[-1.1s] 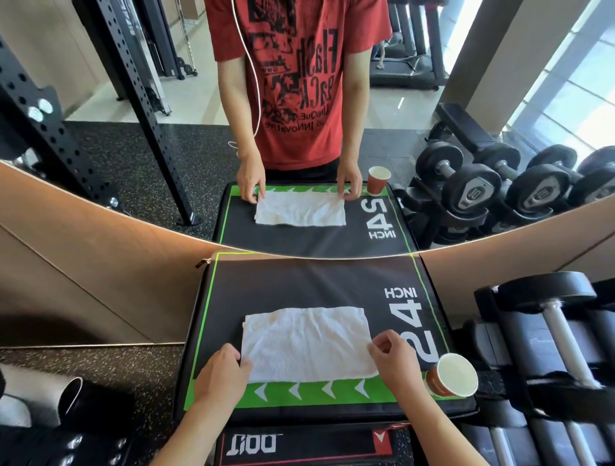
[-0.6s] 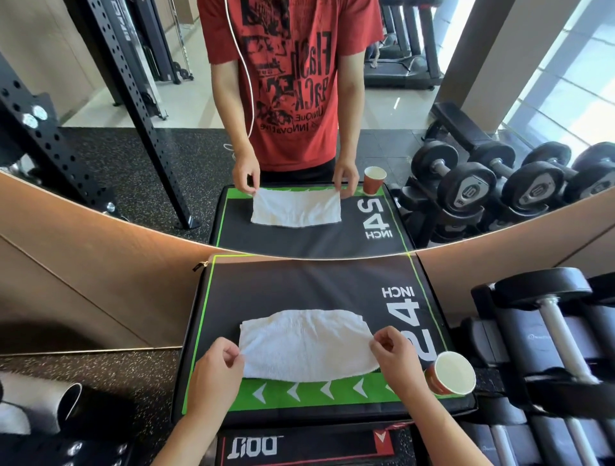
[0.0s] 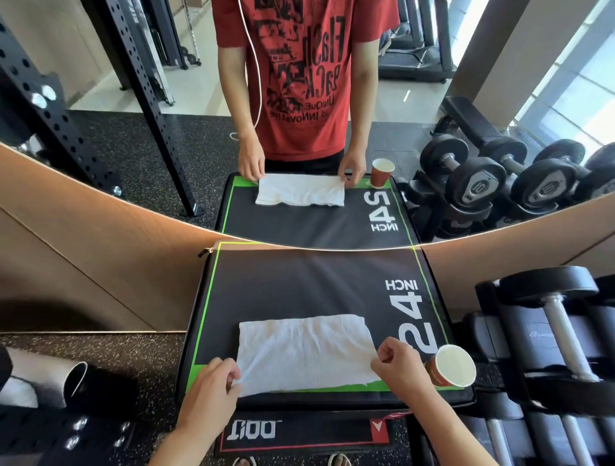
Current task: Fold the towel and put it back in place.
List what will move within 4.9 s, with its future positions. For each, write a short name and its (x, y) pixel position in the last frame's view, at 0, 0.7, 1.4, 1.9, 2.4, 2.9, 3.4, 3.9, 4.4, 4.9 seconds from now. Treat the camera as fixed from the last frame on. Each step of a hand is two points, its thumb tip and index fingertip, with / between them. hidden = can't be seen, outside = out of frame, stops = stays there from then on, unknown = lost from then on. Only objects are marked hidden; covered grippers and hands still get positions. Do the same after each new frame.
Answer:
white towel: (305, 354) (304, 354) (291, 339) (277, 326) (298, 328) (307, 331) (305, 341) (305, 332) (304, 312) (306, 303)
left hand: (237, 386)/(239, 383) (258, 382)/(264, 341) (243, 355)/(258, 332) (250, 374)/(258, 354) (274, 380)/(280, 359) (309, 419)/(307, 402) (285, 426)/(301, 411) (279, 385)/(281, 387) (282, 296)/(281, 295) (280, 273)/(282, 274)
right hand: (378, 365)/(384, 363) (344, 372)/(346, 330) (320, 352)/(310, 330) (303, 313)/(284, 299) (315, 343)/(302, 333) (327, 404)/(325, 389) (342, 408)/(329, 401) (335, 381)/(327, 375) (334, 298)/(327, 294) (331, 273)/(329, 276)

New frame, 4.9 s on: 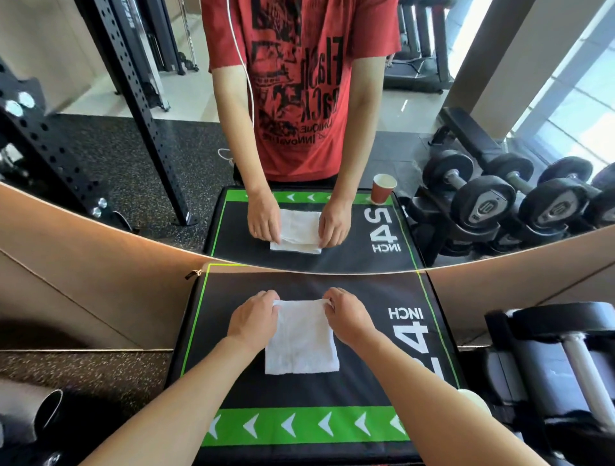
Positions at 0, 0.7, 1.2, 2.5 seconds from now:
white towel: (302, 336) (298, 339) (290, 370) (234, 312)
left hand: (274, 302)/(277, 302) (290, 359)/(296, 332) (279, 375)/(276, 364) (222, 340)/(230, 314)
right hand: (330, 302)/(327, 305) (325, 352)/(312, 327) (312, 374)/(304, 365) (247, 332)/(244, 308)

